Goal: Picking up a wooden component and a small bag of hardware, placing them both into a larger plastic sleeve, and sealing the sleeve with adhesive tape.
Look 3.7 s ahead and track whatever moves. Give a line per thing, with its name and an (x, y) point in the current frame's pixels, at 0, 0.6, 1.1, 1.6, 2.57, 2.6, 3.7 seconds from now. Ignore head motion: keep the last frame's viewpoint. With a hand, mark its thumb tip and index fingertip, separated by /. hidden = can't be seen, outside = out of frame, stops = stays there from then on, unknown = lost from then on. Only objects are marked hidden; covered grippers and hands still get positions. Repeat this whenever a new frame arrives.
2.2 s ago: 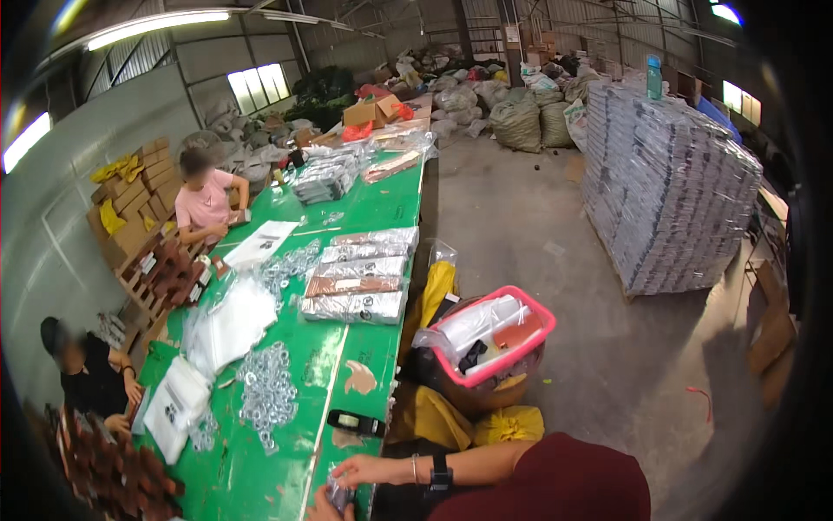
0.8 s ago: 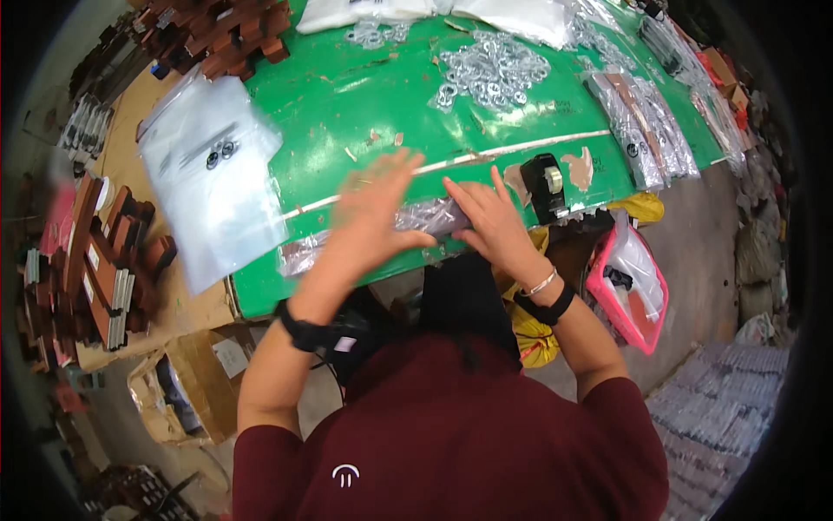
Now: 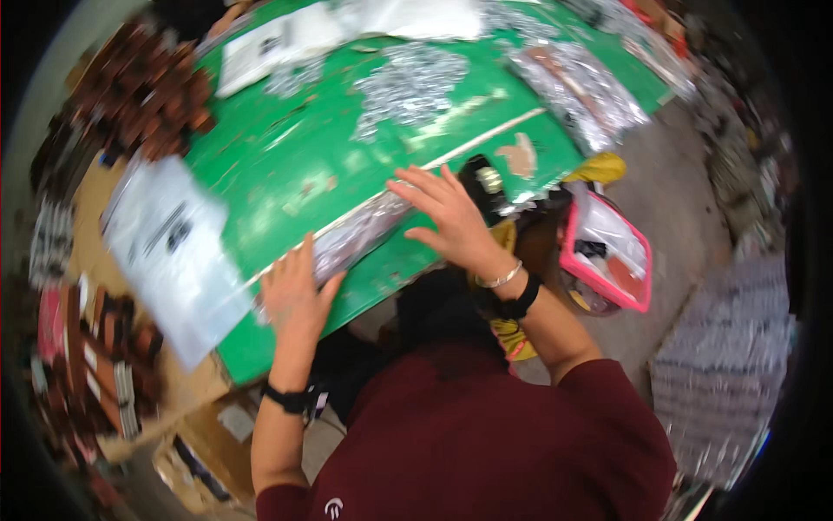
wooden component in clear plastic sleeve: (346, 241) (369, 225) (367, 224) (369, 227) (369, 238) (371, 233) (378, 241)
left hand: (340, 277)/(308, 232) (355, 259)/(328, 223) (352, 260)/(325, 223) (368, 268)/(327, 204) (375, 263)/(367, 230) (375, 263)/(367, 230) (381, 263)/(376, 260)
right hand: (411, 234)/(395, 189) (489, 194)/(509, 176) (530, 229)/(527, 220) (511, 218)/(513, 224) (403, 230)/(404, 232) (405, 231)/(405, 231) (390, 234)/(398, 238)

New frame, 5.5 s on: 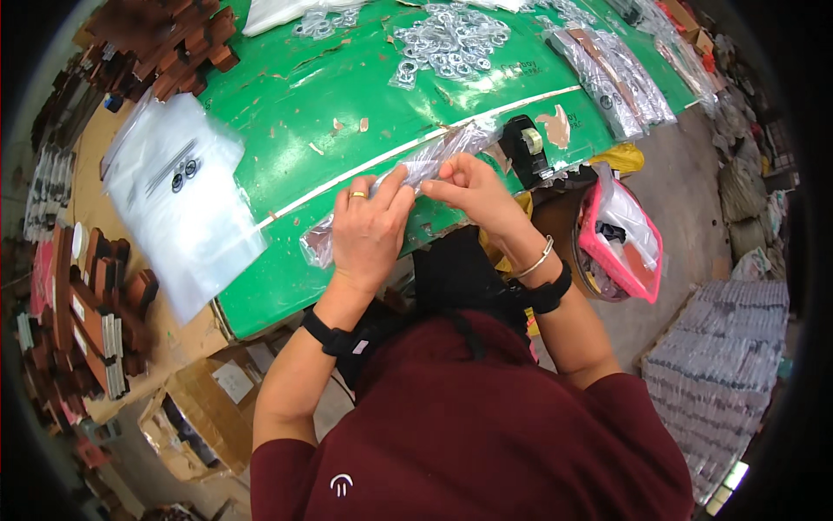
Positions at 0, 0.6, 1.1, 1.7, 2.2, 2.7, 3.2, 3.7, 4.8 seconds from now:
wooden component in clear plastic sleeve: (401, 182) (395, 174) (395, 173) (397, 175) (386, 174) (379, 181) (380, 185) (495, 131) (743, 113)
left hand: (406, 204)/(399, 198) (395, 196)/(381, 186) (395, 196)/(380, 185) (381, 184)/(382, 169) (353, 174)/(366, 149) (334, 229)/(301, 173) (304, 255)/(304, 233) (403, 230)/(414, 200) (385, 191)/(385, 176)
right hand: (420, 184)/(439, 178) (413, 194)/(422, 191) (411, 193)/(421, 190) (409, 190)/(430, 190) (532, 186)/(544, 175) (408, 212)/(383, 157) (424, 218)/(422, 208) (468, 259)/(462, 176) (715, 127)/(752, 135)

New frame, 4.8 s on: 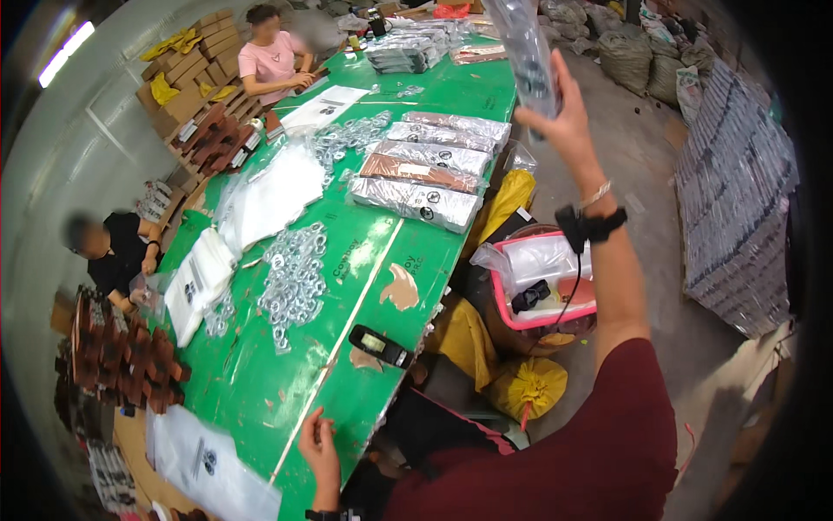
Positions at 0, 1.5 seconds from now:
wooden component in clear plastic sleeve: (525, 52) (431, 121)
left hand: (325, 423)/(321, 411) (366, 430)/(348, 411)
right hand: (517, 111)/(554, 54) (482, 123)/(475, 110)

